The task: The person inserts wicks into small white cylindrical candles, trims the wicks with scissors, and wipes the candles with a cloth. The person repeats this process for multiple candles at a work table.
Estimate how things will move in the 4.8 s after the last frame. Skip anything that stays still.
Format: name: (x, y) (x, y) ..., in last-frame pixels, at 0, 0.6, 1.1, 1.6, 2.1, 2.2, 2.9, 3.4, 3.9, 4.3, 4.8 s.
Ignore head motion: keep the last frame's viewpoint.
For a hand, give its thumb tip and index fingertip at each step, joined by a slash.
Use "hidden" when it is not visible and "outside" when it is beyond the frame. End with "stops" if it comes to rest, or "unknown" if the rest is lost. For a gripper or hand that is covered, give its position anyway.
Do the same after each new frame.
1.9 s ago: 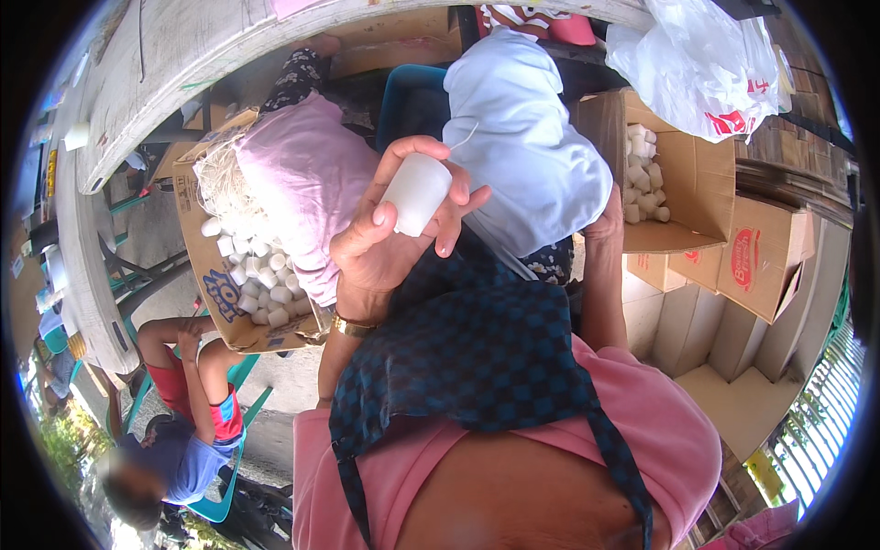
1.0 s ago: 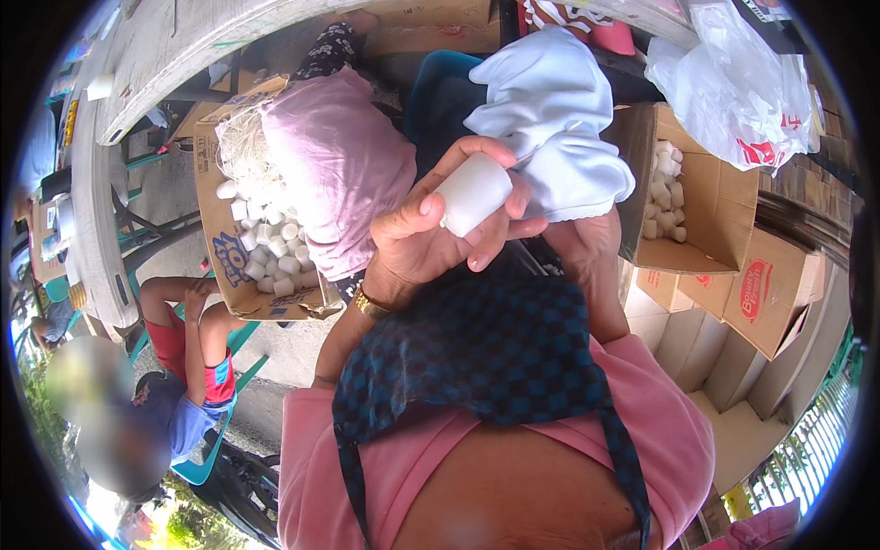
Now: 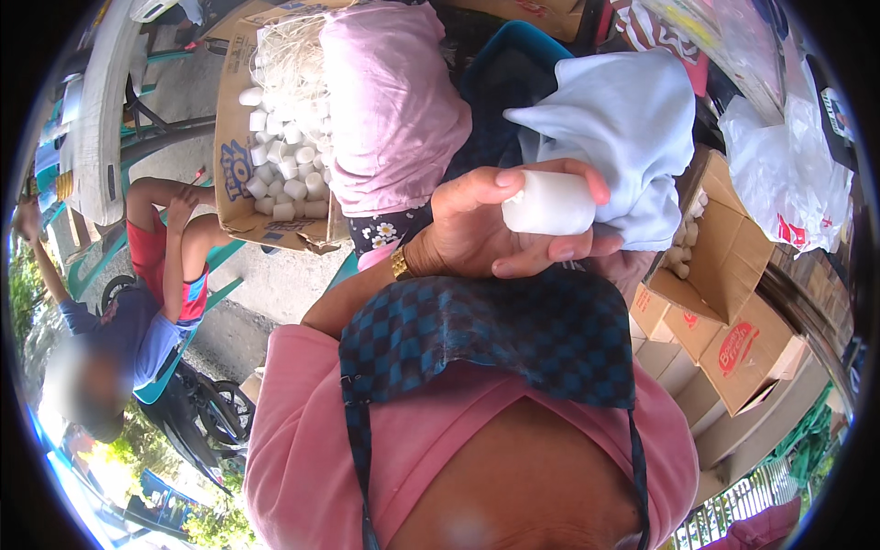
small white cylindrical candle: (550, 203) (549, 218) (528, 169) (540, 208) (525, 187) (533, 206) (541, 177) (497, 119) (459, 124) (451, 122) (440, 112)
light blue cloth: (616, 137) hidden hidden hidden (631, 117) (627, 136) (631, 137) (646, 117) stops
left hand: (500, 176)/(608, 200) (524, 186)/(604, 215) (468, 122)/(593, 167) (509, 172)/(587, 214) (482, 153)/(577, 192) (506, 179)/(576, 215) (535, 175)/(574, 164) (540, 153)/(519, 86) (466, 125)/(477, 106) (463, 128)/(472, 95) (449, 108)/(443, 49)

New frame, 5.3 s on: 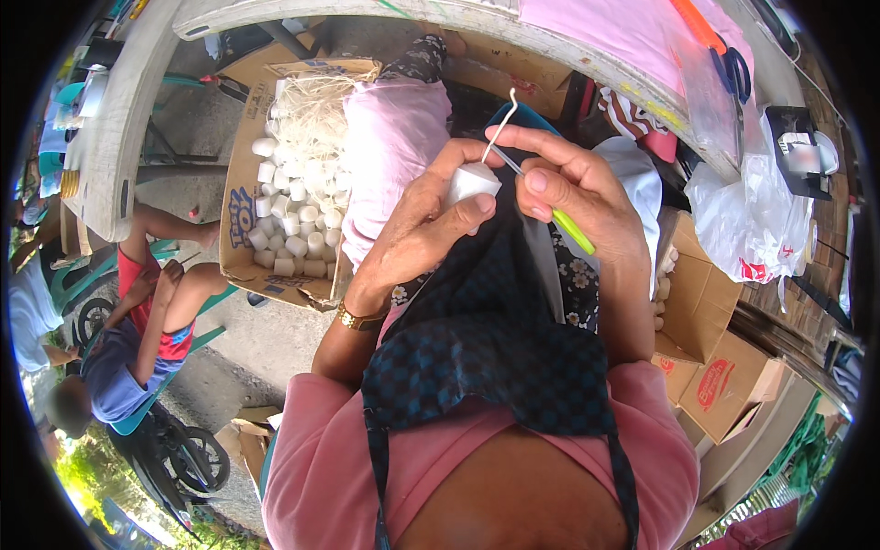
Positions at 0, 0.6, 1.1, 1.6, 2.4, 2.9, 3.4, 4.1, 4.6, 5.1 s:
small white cylindrical candle: (472, 188) (458, 199) (488, 182) (480, 195) (489, 215) (487, 205) (481, 220) (501, 191) (498, 205) (483, 211)
green-handled scissors: (553, 210) hidden hidden hidden hidden hidden (543, 246) (562, 248) (571, 251) (558, 244)
left hand: (494, 201)/(495, 161) (471, 184)/(485, 181) (517, 210)/(500, 151) (495, 207)/(491, 183) (504, 167)/(503, 201) (491, 153)/(504, 189) (490, 265)/(520, 208) (504, 185)/(536, 177) (531, 272)/(536, 185) (519, 259)/(522, 190)
right hand: (529, 170)/(494, 147) (517, 233)/(492, 208) (525, 184)/(520, 144) (525, 216)/(515, 197) (525, 239)/(513, 228) (525, 235)/(510, 221) (545, 261)/(519, 247) (551, 219)/(542, 214) (559, 219)/(555, 219) (542, 217)/(540, 216)

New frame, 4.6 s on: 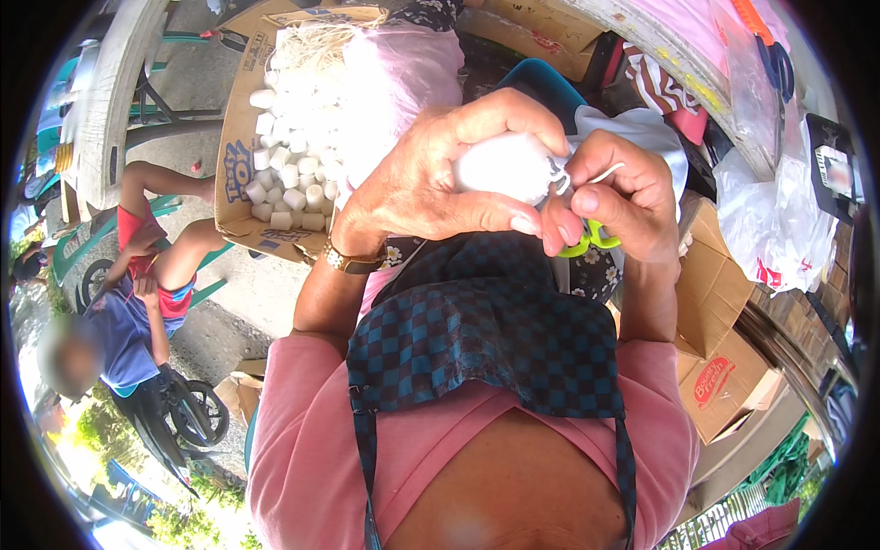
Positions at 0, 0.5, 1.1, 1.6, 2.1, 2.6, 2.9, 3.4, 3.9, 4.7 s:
small white cylindrical candle: (503, 168) (485, 173) (487, 147) (491, 148) (499, 143) (487, 118) (493, 107) (477, 90) (483, 92) (451, 98)
green-handled scissors: (584, 232) (571, 221) (588, 256) (607, 213) (590, 207) (576, 196) (571, 196) (580, 194) (592, 160) outside
orange utility knife: (751, 15) (751, 15) (751, 15) (751, 15) (751, 15) (751, 15) (751, 15) (751, 15) (751, 15) outside
left hand: (535, 250)/(550, 148) (523, 232)/(533, 152) (525, 181)/(529, 132) (461, 59)/(531, 133) (530, 173)/(550, 112) (504, 183)/(529, 76) (538, 148)/(526, 59) (431, 51)/(497, 66) (444, 53)/(495, 70) (428, 69)/(463, 69)
right hand: (574, 191)/(570, 190) (554, 185)/(552, 185) (572, 225)/(528, 194) (619, 175)/(589, 149) (588, 166)/(567, 144) (572, 160)/(553, 139) (567, 157)/(549, 139) (576, 153)/(559, 132) (589, 125)/(580, 97) unknown

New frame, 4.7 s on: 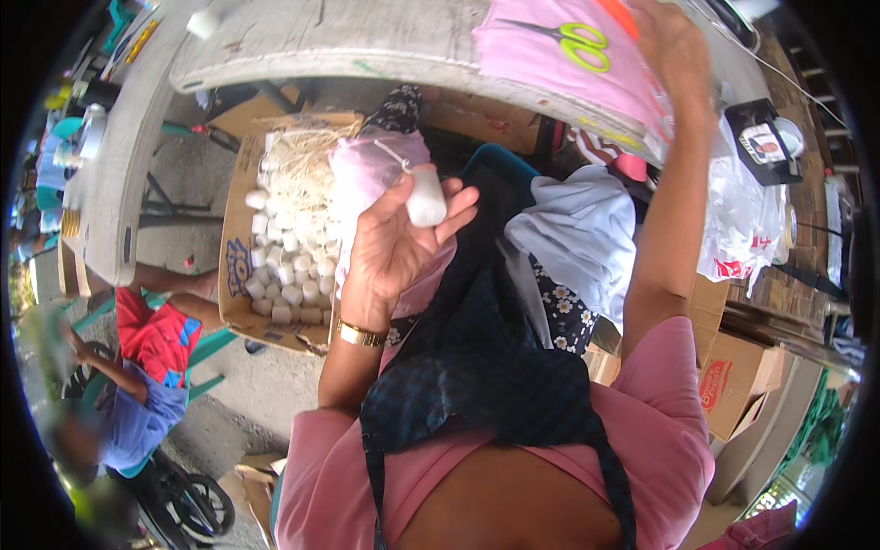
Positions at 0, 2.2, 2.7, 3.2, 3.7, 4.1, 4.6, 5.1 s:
small white cylindrical candle: (425, 195) (396, 89) (401, 80) (403, 83) (405, 82) (405, 81) (399, 75) (387, 77)
orange utility knife: (620, 15) outside (464, 86) (461, 92) stops
left hand: (404, 174)/(431, 170) (419, 93)/(407, 54) (416, 87)/(408, 50) (419, 86)/(411, 54) (415, 88)/(411, 56) (413, 89)/(410, 60) (414, 88)/(411, 60) (403, 80)/(391, 50)
right hand: (642, 13)/(636, 0) (639, 19)/outside (504, 136)/(480, 84) (498, 154)/(474, 83) (494, 161)/(471, 90) (498, 165)/(468, 94) (490, 153)/(465, 92) (493, 145)/(472, 91)

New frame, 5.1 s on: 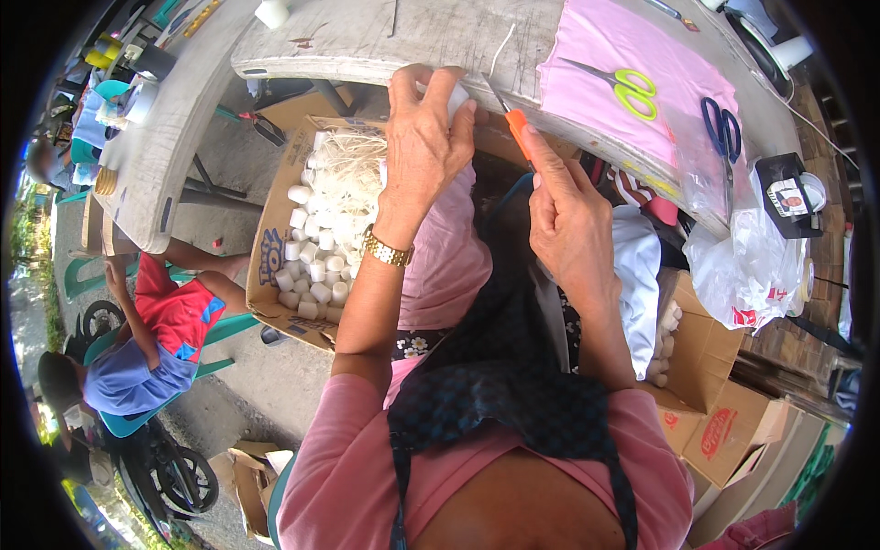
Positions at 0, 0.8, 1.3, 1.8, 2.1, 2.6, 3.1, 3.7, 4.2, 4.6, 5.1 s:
small white cylindrical candle: (455, 99) (428, 185) (472, 194) (695, 307) hidden hidden hidden hidden hidden hidden hidden
orange utility knife: (520, 131) (664, 75) (664, 75) (664, 75) (664, 75) (664, 75) (655, 65) (711, 92) (760, 143) (692, 168) (609, 203)
left hand: (469, 105)/(462, 75) (452, 180)/(436, 159) (492, 192)/(480, 165) (678, 326)/(691, 283) (598, 254)/(605, 228) (425, 212)/(398, 174) (431, 218)/(431, 174) (450, 231)/(451, 192) (452, 229)/(460, 194) (460, 225)/(465, 194) (456, 230)/(459, 205)
right hand: (546, 179)/(534, 127) (487, 96)/(492, 87) (804, 301)/(809, 298) (803, 392)/(802, 381) (784, 377)/(786, 364) (700, 279)/(706, 255) (684, 106)/(687, 95) (728, 119)/(735, 111) (767, 169)/(775, 160) (710, 215)/(700, 200) (641, 228)/(603, 183)

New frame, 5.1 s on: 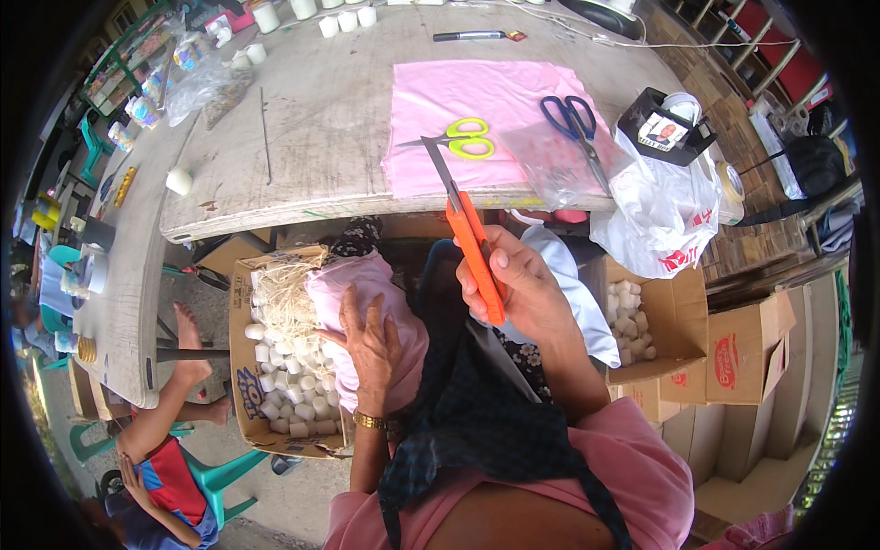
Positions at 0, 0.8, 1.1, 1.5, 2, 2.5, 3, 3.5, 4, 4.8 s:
orange utility knife: (472, 247) (480, 242) (431, 248) (333, 310) (334, 326) (327, 341) (327, 338) (319, 352) (305, 349) (290, 339)
left hand: (387, 319)/(380, 297) (390, 323)/(387, 301) (395, 308)/(387, 291) (356, 319)/(348, 306) (348, 315)/(336, 301) (340, 322)/(327, 304) (294, 335)/(313, 311) (286, 346)/(301, 321) (271, 342)/(283, 314) (254, 337)/(268, 306)
right hand: (501, 254)/(461, 233) (506, 250)/(465, 220) (444, 248)/(419, 224) (340, 322)/(314, 297) (344, 333)/(316, 315) (345, 349)/(313, 319) (335, 344)/(308, 319) (327, 359)/(299, 331) (318, 360)/(299, 342) (304, 344)/(277, 330)

